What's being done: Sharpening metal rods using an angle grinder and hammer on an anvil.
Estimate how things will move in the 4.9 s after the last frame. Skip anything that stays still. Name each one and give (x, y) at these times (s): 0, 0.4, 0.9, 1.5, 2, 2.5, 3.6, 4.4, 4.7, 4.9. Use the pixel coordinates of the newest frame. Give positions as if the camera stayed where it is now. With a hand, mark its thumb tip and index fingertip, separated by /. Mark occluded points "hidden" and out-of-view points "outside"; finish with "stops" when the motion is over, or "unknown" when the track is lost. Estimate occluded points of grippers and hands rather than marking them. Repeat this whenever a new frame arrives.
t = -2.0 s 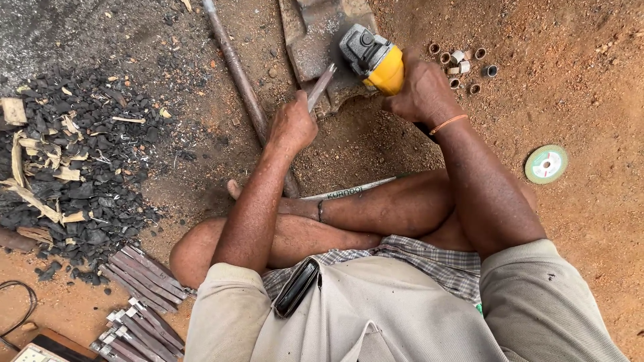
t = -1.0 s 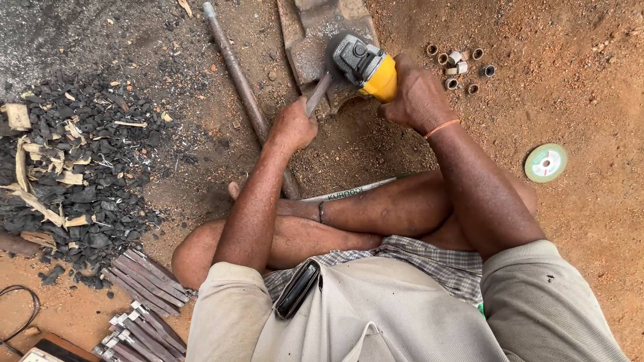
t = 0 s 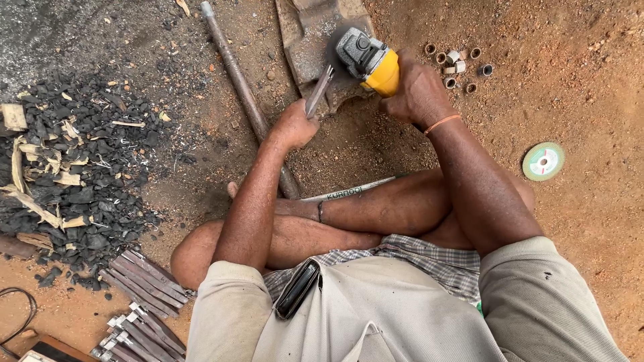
yellow angle grinder: (381, 72) (386, 70) (384, 73) (409, 53) (387, 71) (383, 77) (383, 74) (380, 77) (380, 76) (384, 73)
left hand: (318, 121)/(310, 111) (310, 123)/(302, 106) (303, 109)/(299, 109) (315, 115)/(305, 105) (307, 118)/(303, 106) (317, 121)/(308, 108) (328, 122)/(309, 113) (324, 122)/(310, 112) stops
right hand: (393, 103)/(402, 65) (391, 105)/(407, 62) (393, 105)/(405, 67) (408, 89)/(433, 38) (395, 105)/(407, 61) (392, 110)/(399, 71) (391, 108)/(399, 68) (391, 108)/(401, 65) (389, 108)/(401, 67) (388, 103)/(404, 61)

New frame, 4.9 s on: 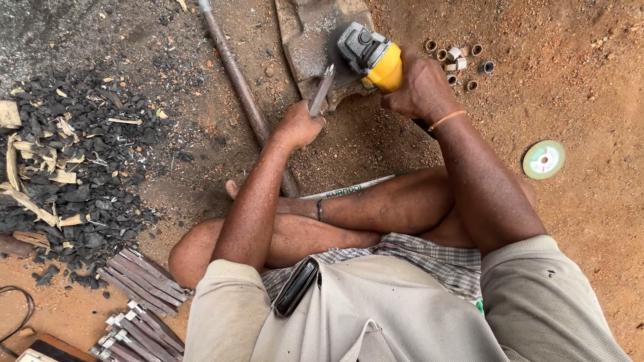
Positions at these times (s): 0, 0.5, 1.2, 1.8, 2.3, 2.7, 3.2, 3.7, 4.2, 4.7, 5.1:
left hand: (321, 120)/(310, 109) (304, 119)/(295, 104) (310, 119)/(299, 101) (316, 119)/(306, 111) (317, 119)/(308, 103) (327, 116)/(311, 104) (316, 118)/(307, 109) (313, 122)/(309, 119) (318, 119)/(309, 115) (301, 108)/(296, 101) (315, 112)/(313, 115)
right hand: (388, 99)/(404, 55) (396, 101)/(410, 61) (394, 105)/(409, 58) (389, 105)/(403, 61) (388, 108)/(401, 63) (391, 104)/(402, 62) (386, 108)/(396, 67) stops

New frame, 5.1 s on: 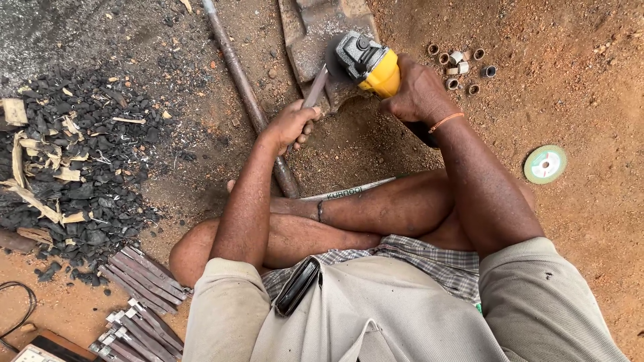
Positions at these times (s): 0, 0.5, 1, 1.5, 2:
yellow angle grinder: (381, 74) (569, 94) outside outside outside
short square metal rod with ground tip: (313, 95) (341, 130) (324, 154) stops
left hand: (318, 112)/(315, 115) (336, 121)/(320, 91) outside outside outside
right hand: (386, 108)/(398, 68) (566, 79)/(584, 55) unknown

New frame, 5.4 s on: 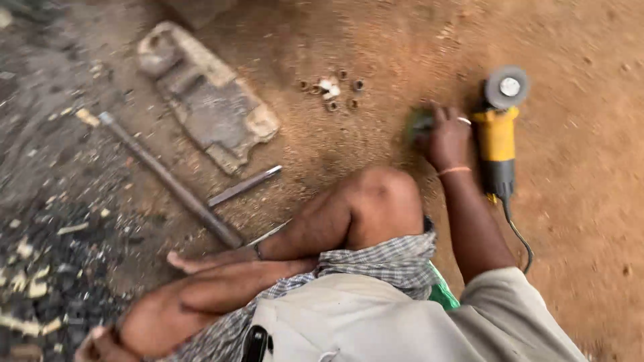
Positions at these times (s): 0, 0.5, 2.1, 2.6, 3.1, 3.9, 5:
short square metal rod with ground tip: (245, 186) (245, 186) (245, 186) (245, 186) (260, 154) (263, 156) hidden
left hand: (112, 323)/(106, 322) (165, 285)/(150, 276) unknown
right hand: (424, 134)/(436, 102) (198, 268)/(193, 258) (162, 293)/(126, 278) (303, 179)/(293, 158) (390, 51)/(389, 38) (303, 133)/(289, 112) (563, 218)/(562, 207)

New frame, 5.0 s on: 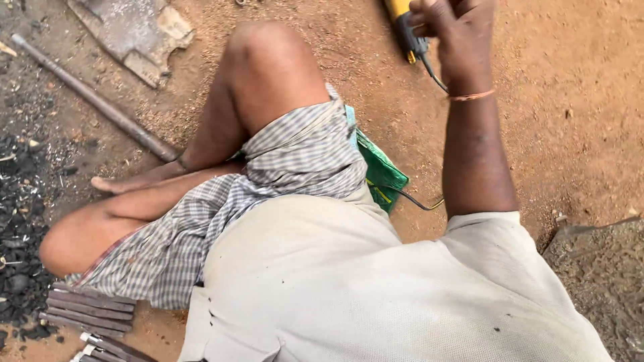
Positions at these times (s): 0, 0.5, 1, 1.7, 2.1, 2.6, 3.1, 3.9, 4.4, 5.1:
short square metal rod with ground tip: hidden hidden hidden (71, 163) (84, 150) (93, 147) (82, 145) (60, 27) (104, 7) (95, 0)
wooden-handled hammer: hidden hidden hidden hidden hidden hidden outside (235, 91) (245, 93) (228, 77)
small dark metal nut: outside outside outside outside (164, 8) (121, 45) (121, 45) (121, 45) hidden hidden
right hand: (416, 4)/outside (321, 102)/(315, 96) (447, 13)/(453, 10) (261, 3)/outside (171, 8)/(159, 0) outside outside (243, 115)/(245, 100) (252, 117)/(250, 101) (241, 113)/(234, 87)

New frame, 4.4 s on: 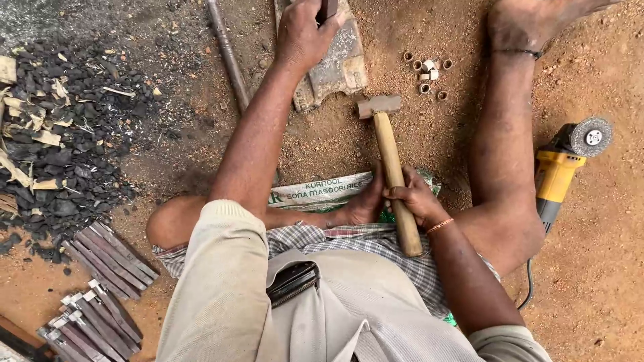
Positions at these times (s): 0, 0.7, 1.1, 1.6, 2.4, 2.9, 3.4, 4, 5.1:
short square metal rod with ground tip: (328, 10) (324, 1) (322, 1) (331, 13) (340, 7) (323, 12) (307, 92) (318, 93) (318, 90)
wooden-handled hammer: (391, 164) (400, 157) (457, 93) (392, 70) (531, 58) (407, 71) (362, 91) (406, 95) (410, 53)
small dark metal nut: hidden hidden hidden hidden hidden hidden (312, 48) (324, 57) (331, 54)
left hand: (335, 19)/(326, 7) (335, 6)/outside (336, 6)/outside (340, 17)/outside (345, 19)/outside (332, 21)/(324, 13) (305, 127)/(293, 107) (320, 116)/(324, 118) (317, 120)/(302, 102)
right hand: (387, 192)/(388, 170) (390, 195)/(396, 165) (423, 147)/(491, 87) (394, 107)/(399, 16) (502, 79)/outside (401, 110)/(411, 22) (372, 123)/(372, 76) (365, 119)/(375, 102) (384, 86)/(384, 73)

